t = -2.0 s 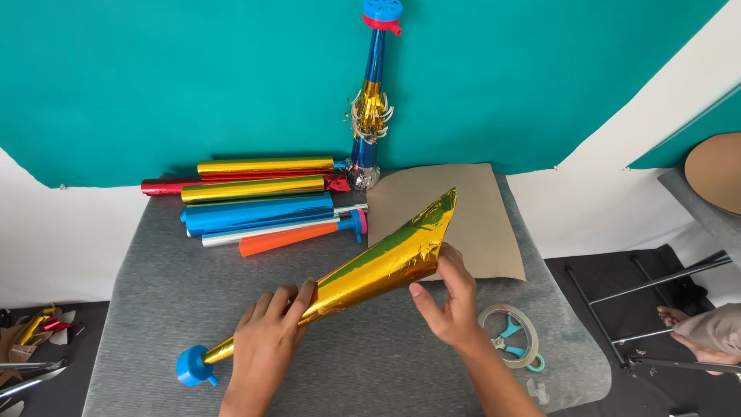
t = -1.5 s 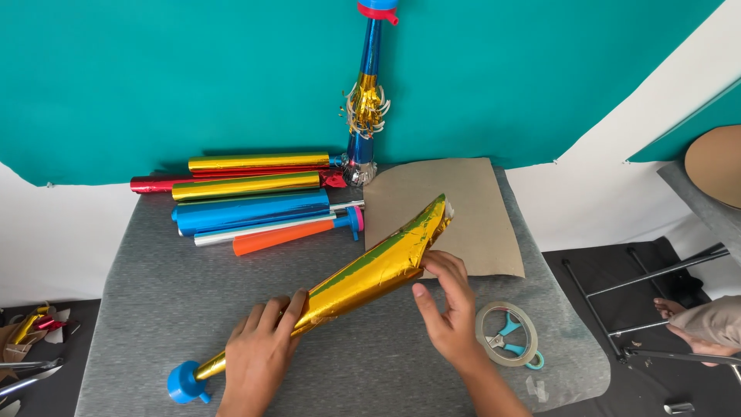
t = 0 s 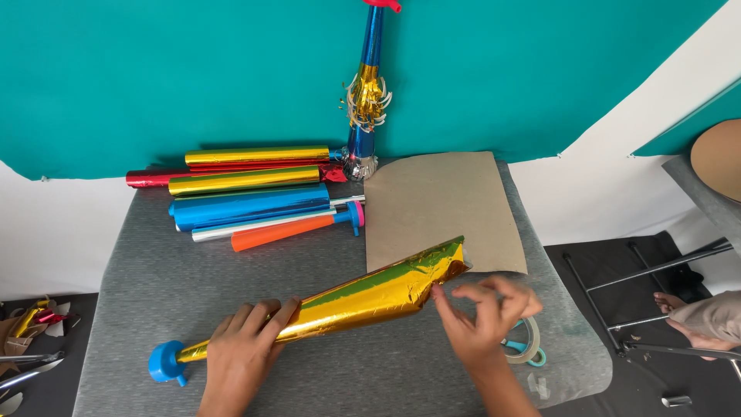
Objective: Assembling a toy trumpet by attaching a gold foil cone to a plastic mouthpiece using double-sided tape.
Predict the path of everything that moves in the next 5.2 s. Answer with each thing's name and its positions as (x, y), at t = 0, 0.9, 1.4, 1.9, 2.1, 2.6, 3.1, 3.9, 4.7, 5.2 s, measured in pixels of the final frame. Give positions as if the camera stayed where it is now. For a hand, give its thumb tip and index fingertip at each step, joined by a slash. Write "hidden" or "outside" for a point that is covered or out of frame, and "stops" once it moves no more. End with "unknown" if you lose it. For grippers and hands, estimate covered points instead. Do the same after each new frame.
gold foil toy trumpet with blue mouthpiece: (324, 313) (319, 320) (321, 336) (321, 347) (316, 345) (322, 351) (318, 349) (284, 256) (264, 260) (271, 262)
left hand: (282, 327)/(294, 299) (288, 320)/(290, 305) (293, 331)/(302, 318) (309, 346)/(325, 325) (306, 339)/(321, 325) (308, 339)/(329, 333) (305, 333)/(322, 329) (296, 251)/(293, 239) (285, 248)/(265, 246) (290, 250)/(273, 251)
right hand: (434, 280)/(458, 294) (398, 343)/(399, 332) (449, 311)/(437, 285) (413, 334)/(413, 321) (417, 338)/(405, 323) (401, 345)/(404, 335) (417, 349)/(400, 327) (368, 272)/(372, 256) (357, 289)/(356, 259) (359, 284)/(366, 273)

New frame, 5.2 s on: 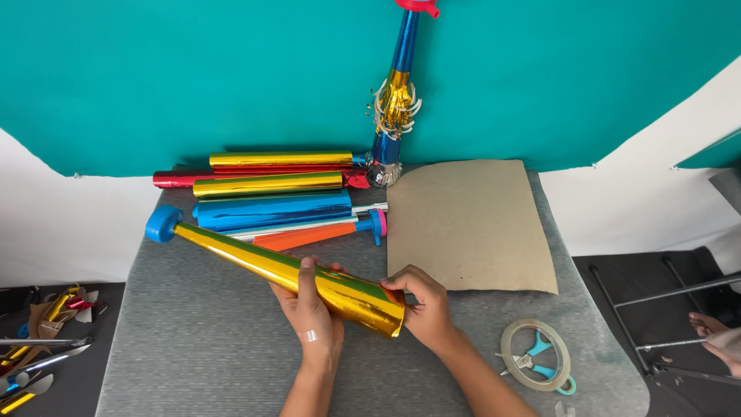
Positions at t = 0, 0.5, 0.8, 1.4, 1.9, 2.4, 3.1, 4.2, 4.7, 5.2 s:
gold foil toy trumpet with blue mouthpiece: (287, 272) (289, 279) (299, 282) (314, 282) (246, 282) (274, 284) (279, 275) (287, 283) (262, 282) (272, 285)
left hand: (307, 261)/(290, 261) (305, 269)/(295, 267) (316, 273)/(298, 264) (337, 274)/(316, 269) (260, 269)/(261, 263) (277, 279)/(253, 262) (300, 276)/(286, 260) (294, 276)/(285, 267) (269, 273)/(259, 265) (290, 278)/(274, 272)
right hand: (376, 299)/(384, 288) (370, 302)/(378, 284) (379, 300)/(384, 288) (388, 295)/(385, 286) (385, 298)/(379, 286) (365, 318)/(359, 302) (366, 324)/(361, 297) (368, 321)/(357, 306) (366, 324)/(365, 307) (365, 317)/(362, 303)

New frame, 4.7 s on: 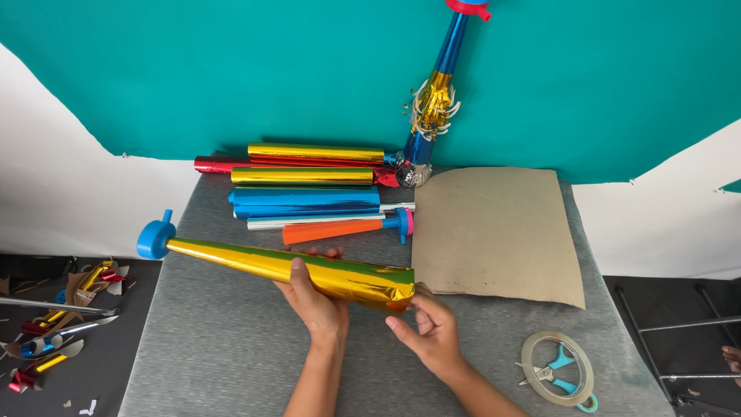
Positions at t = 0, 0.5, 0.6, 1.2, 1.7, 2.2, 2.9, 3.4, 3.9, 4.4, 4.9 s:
gold foil toy trumpet with blue mouthpiece: (292, 269) (300, 273) (304, 275) (282, 281) (293, 273) (285, 278) (289, 278) (299, 275) (310, 277) (282, 272) (314, 268)
left hand: (299, 260)/(290, 252) (319, 267)/(303, 260) (324, 271)/(308, 259) (315, 276)/(292, 256) (313, 259)/(293, 254) (316, 265)/(289, 256) (322, 267)/(298, 261) (322, 269)/(309, 263) (328, 273)/(315, 265) (306, 268)/(290, 253) (306, 257)/(311, 254)
right hand: (389, 319)/(388, 302) (387, 313)/(384, 299) (388, 312)/(383, 292) (411, 292)/(406, 276) (396, 310)/(403, 281) (396, 306)/(395, 294) (393, 314)/(387, 288) (386, 324)/(382, 317) (376, 328)/(380, 308) (391, 322)/(394, 293) (381, 321)/(384, 299)

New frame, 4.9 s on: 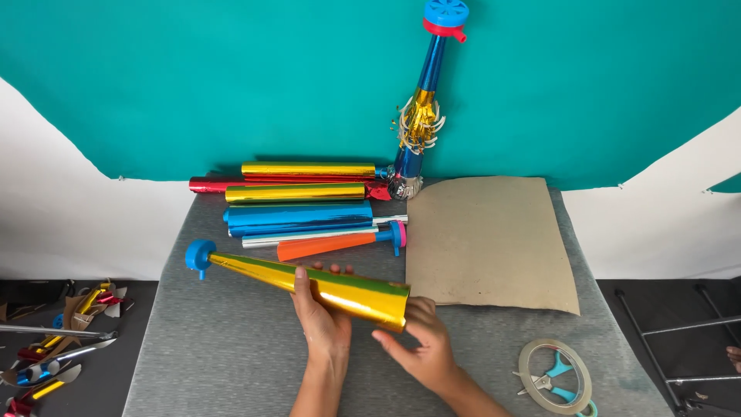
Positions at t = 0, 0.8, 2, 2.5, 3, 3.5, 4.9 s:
gold foil toy trumpet with blue mouthpiece: (308, 283) (301, 288) (303, 282) (298, 288) (302, 289) (300, 289) (280, 302)
left hand: (300, 272)/(305, 269) (310, 279)/(298, 267) (341, 286)/(305, 241) (327, 285)/(310, 273) (326, 283)/(312, 275) (327, 285)/(311, 274) (330, 293)/(309, 281)
right hand: (376, 333)/(378, 311) (364, 354)/(375, 323) (395, 324)/(396, 297) (373, 347)/(369, 313) (368, 345)/(369, 312) (372, 345)/(372, 306) (394, 321)/(392, 304)

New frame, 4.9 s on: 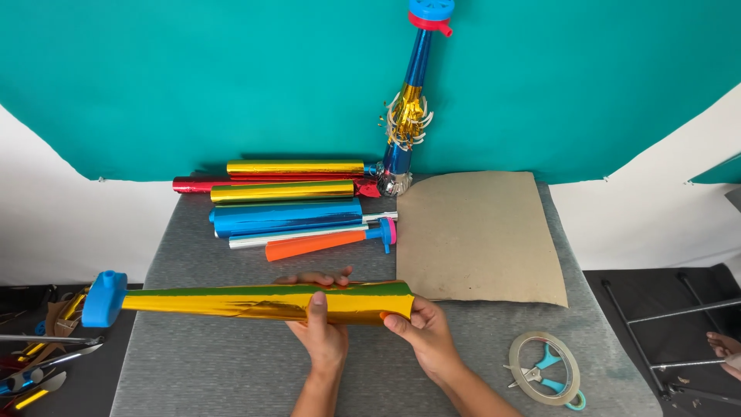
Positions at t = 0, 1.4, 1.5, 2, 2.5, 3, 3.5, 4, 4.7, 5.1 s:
gold foil toy trumpet with blue mouthpiece: (270, 302) (290, 299) (294, 300) (294, 294) (298, 284) (304, 288) (307, 288) (297, 286) (277, 286) (265, 293)
left hand: (320, 292)/(299, 281) (243, 283)/(273, 264) (245, 281)/(277, 264) (260, 280)/(290, 263) (276, 271)/(303, 251) (280, 277)/(314, 260) (286, 274)/(317, 263) (280, 271)/(287, 265) (283, 286)/(268, 269) (286, 296)/(242, 275)
right hand: (386, 318)/(384, 301) (393, 331)/(397, 284) (359, 329)/(362, 273) (351, 311)/(329, 281) (352, 311)/(326, 266) (371, 290)/(371, 287) (371, 294)/(352, 283) (368, 295)/(352, 284) (392, 297)/(388, 246) (377, 332)/(385, 320)

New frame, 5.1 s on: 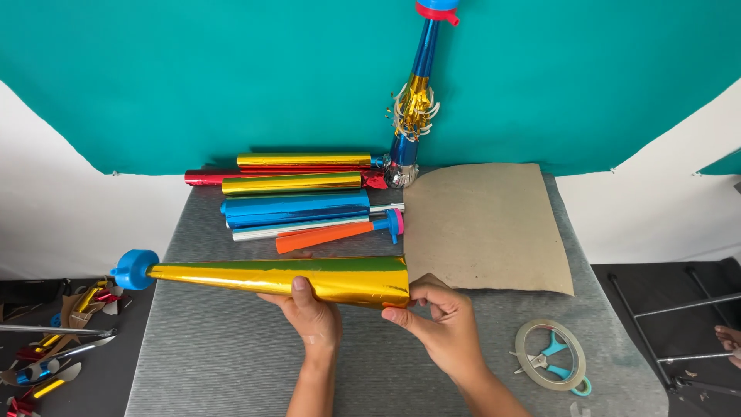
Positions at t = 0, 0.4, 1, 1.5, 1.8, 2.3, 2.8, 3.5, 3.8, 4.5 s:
gold foil toy trumpet with blue mouthpiece: (278, 278) (276, 280) (272, 282) (289, 280) (346, 302) (352, 319) (348, 319) (346, 324) (348, 328) (347, 333)
left hand: (298, 281)/(254, 261) (303, 285)/(254, 267) (302, 283)/(252, 274) (318, 295)/(289, 267) (423, 375)/(360, 332) (415, 365)/(412, 344) (422, 378)/(420, 325) (411, 346)/(414, 332) (407, 340)/(410, 334) (418, 343)/(417, 338)
right hand: (386, 315)/(394, 304) (382, 322)/(378, 303) (380, 327)/(385, 289) (386, 328)/(381, 312) (415, 347)/(413, 346) (441, 352)/(422, 302) (451, 331)/(431, 313) (432, 332)/(431, 321) (446, 332)/(431, 318) (431, 336)/(421, 320)

